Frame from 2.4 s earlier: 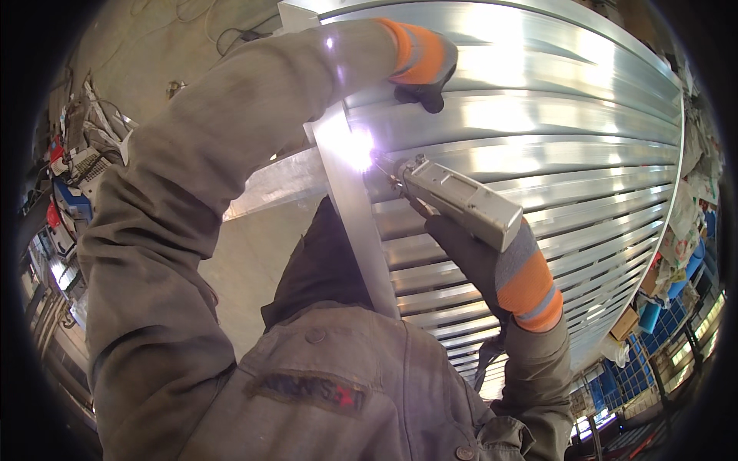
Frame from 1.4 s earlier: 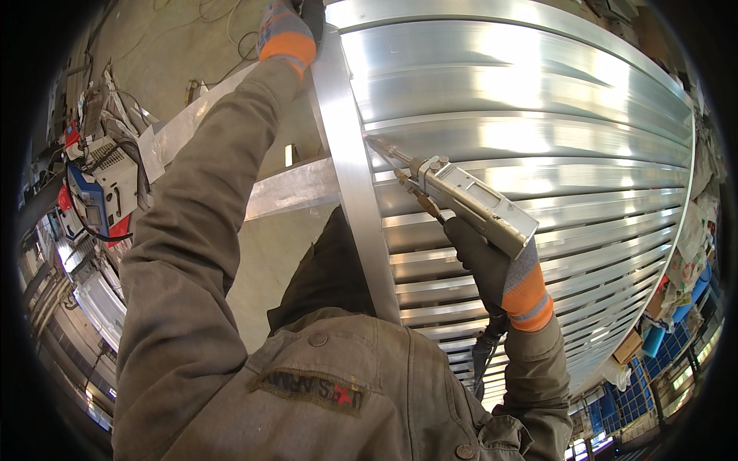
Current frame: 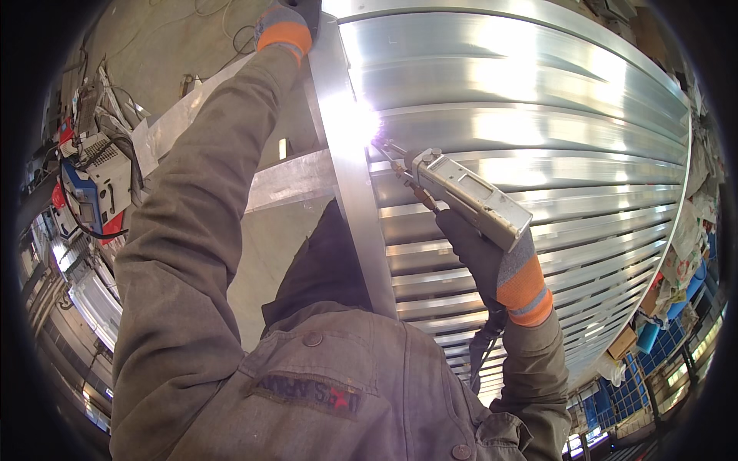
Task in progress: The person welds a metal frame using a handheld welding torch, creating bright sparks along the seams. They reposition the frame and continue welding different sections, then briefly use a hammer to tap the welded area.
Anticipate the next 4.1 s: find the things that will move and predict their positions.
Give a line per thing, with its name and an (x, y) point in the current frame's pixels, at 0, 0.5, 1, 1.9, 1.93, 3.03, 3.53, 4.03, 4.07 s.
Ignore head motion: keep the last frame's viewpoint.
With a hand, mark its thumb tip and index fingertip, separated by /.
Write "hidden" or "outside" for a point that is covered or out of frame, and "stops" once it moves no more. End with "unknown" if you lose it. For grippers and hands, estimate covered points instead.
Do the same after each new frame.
silver handheld welding torch: (467, 197) (469, 200) (470, 205) (467, 211) (467, 211) (458, 187) (484, 186) (458, 164) (461, 165)
left hand: (301, 27)/(290, 31) (293, 28)/(285, 31) (279, 30)/(277, 30) (295, 6)/(286, 18) (295, 5)/(287, 18) outside/(299, 9) outside/(297, 4) (411, 32)/(403, 32) (418, 41)/(408, 39)
right hand: (439, 225)/(444, 207) (440, 229)/(445, 206) (445, 232)/(447, 207) (444, 240)/(444, 217) (444, 240)/(444, 217) (432, 210)/(428, 189) (459, 214)/(463, 183) (436, 196)/(433, 164) (438, 196)/(436, 165)

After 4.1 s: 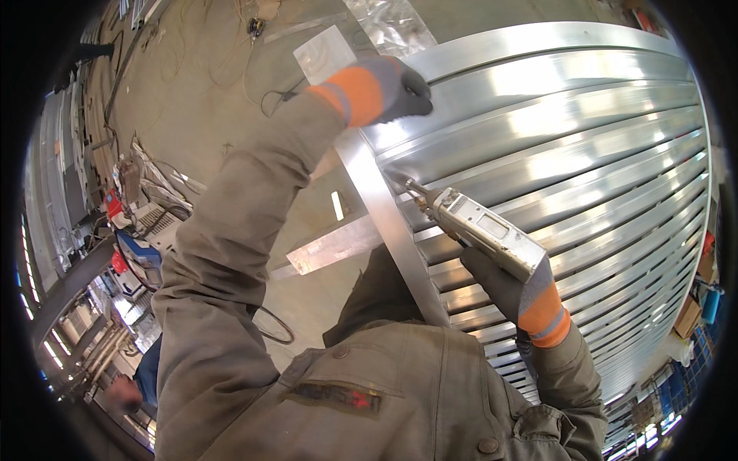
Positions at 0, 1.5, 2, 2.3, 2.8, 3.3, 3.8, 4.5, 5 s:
left hand: (426, 109)/(418, 103) (446, 145)/(427, 133) (448, 142)/(425, 129) (449, 138)/(433, 125) stops
right hand: (468, 263)/(463, 237) (471, 250)/(465, 229) (465, 256)/(461, 238) (469, 263)/(462, 237) (476, 264)/(474, 238) stops

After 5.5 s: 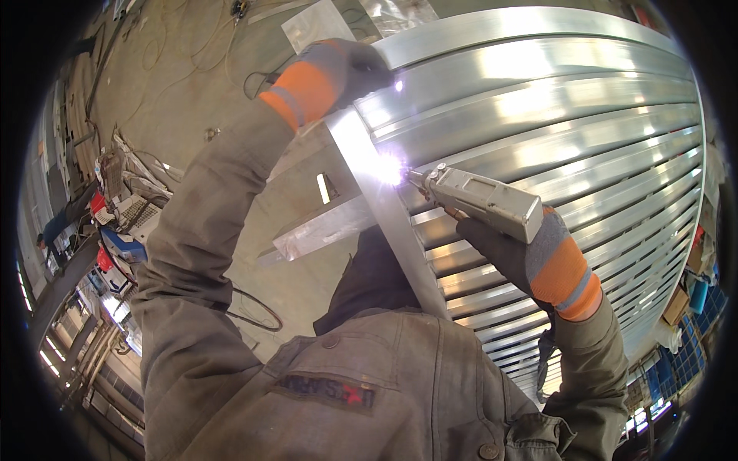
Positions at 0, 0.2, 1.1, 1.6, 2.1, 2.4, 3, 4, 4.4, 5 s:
silver handheld welding torch: (481, 199) (479, 191) (498, 180) (482, 169) (475, 170) (552, 189) (595, 112) (586, 105) stops
left hand: (390, 80)/(380, 77) (372, 66)/(364, 62) (435, 92)/(415, 33) (430, 87)/(402, 44) (424, 70)/(402, 34) (327, 18)/(321, 18) (374, 38)/(360, 38) outside (509, 9)/(490, 28) (512, 25)/(486, 25)
right hand: (466, 232)/(464, 211) (463, 224)/(461, 200) (479, 213)/(478, 192) (460, 199)/(457, 175) (456, 204)/(455, 174) (527, 230)/(551, 183) (574, 135)/(604, 131) (505, 94)/(518, 76) (480, 84)/(519, 70) (479, 77)/(516, 65)

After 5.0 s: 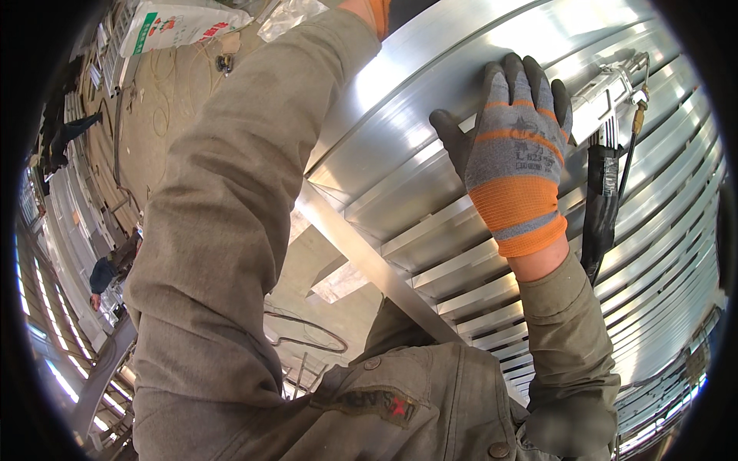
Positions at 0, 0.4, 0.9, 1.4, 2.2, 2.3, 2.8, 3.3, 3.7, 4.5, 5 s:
silver handheld welding torch: (598, 101) (598, 101) (598, 101) (598, 101) (595, 94) (601, 97) (455, 311) (425, 232) (426, 225) (418, 229) (417, 232)
left hand: (477, 13)/(453, 20) (482, 23)/(455, 16) (485, 21)/outside (428, 126)/(397, 15) (431, 123)/(408, 22) (429, 120)/(409, 22) (431, 117)/(411, 25) (432, 116)/(412, 26) (434, 113)/(411, 29) (435, 111)/(411, 28) (438, 106)/(413, 25)
right hand: (452, 103)/(495, 69) (450, 103)/(493, 68) (448, 100)/(488, 71) (450, 91)/(486, 64) (587, 157)/(615, 114) (597, 164)/(627, 116) (471, 348)/(472, 299) (423, 270)/(428, 235) (425, 264)/(431, 231) (421, 269)/(427, 238) (418, 271)/(429, 240)

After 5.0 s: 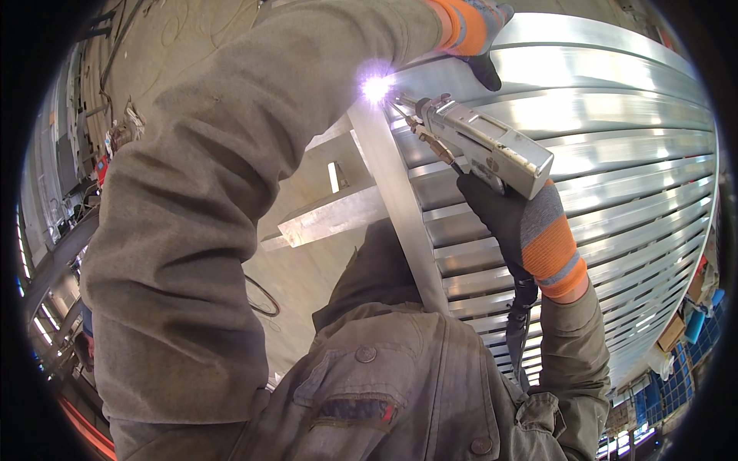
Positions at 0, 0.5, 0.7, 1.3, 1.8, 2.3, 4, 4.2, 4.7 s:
silver handheld welding torch: (487, 143) (490, 145) (491, 146) (491, 147) (493, 150) (493, 149) (570, 231) (587, 340) (531, 410)
left hand: (490, 81)/(493, 20) (493, 82)/(495, 22) (495, 81)/(496, 21) (494, 84)/(494, 24) (497, 80)/(495, 22) (498, 77)/(496, 20) (499, 79)/(502, 14) (490, 64)/outside (414, 252)/(432, 225)
right hand: (462, 187)/(467, 170) (468, 185)/(475, 169) (469, 185)/(476, 169) (471, 190)/(480, 178) (475, 194)/(482, 173) (476, 192)/(485, 170) (526, 280)/(539, 237) (535, 372)/(553, 334) (501, 429)/(520, 397)

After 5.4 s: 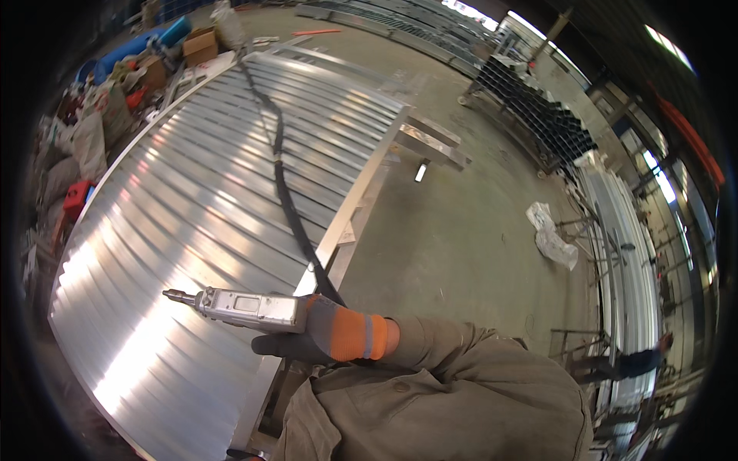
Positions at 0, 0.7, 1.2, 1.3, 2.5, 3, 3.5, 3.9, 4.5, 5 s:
silver handheld welding torch: (247, 309) (362, 219) (528, 112) (588, 97) (391, 55) (330, 166) (312, 194) (310, 202) (305, 210) (307, 217)
left hand: (227, 422)/(219, 432) (226, 392)/(222, 399) (272, 345)/(248, 350) (292, 320)/(267, 321) (301, 323)/(286, 325) (285, 342)/(279, 350) (287, 288)/(286, 297) (285, 261)/(287, 277) stops
right hand: (258, 347)/(250, 318) (358, 243)/(354, 228) (508, 134)/(509, 122) (538, 119)/(541, 112) (400, 61)/(395, 52) (347, 170)/(334, 173) (326, 192)/(317, 201) (323, 200)/(315, 209) (317, 204)/(309, 214) (319, 211)/(312, 222)

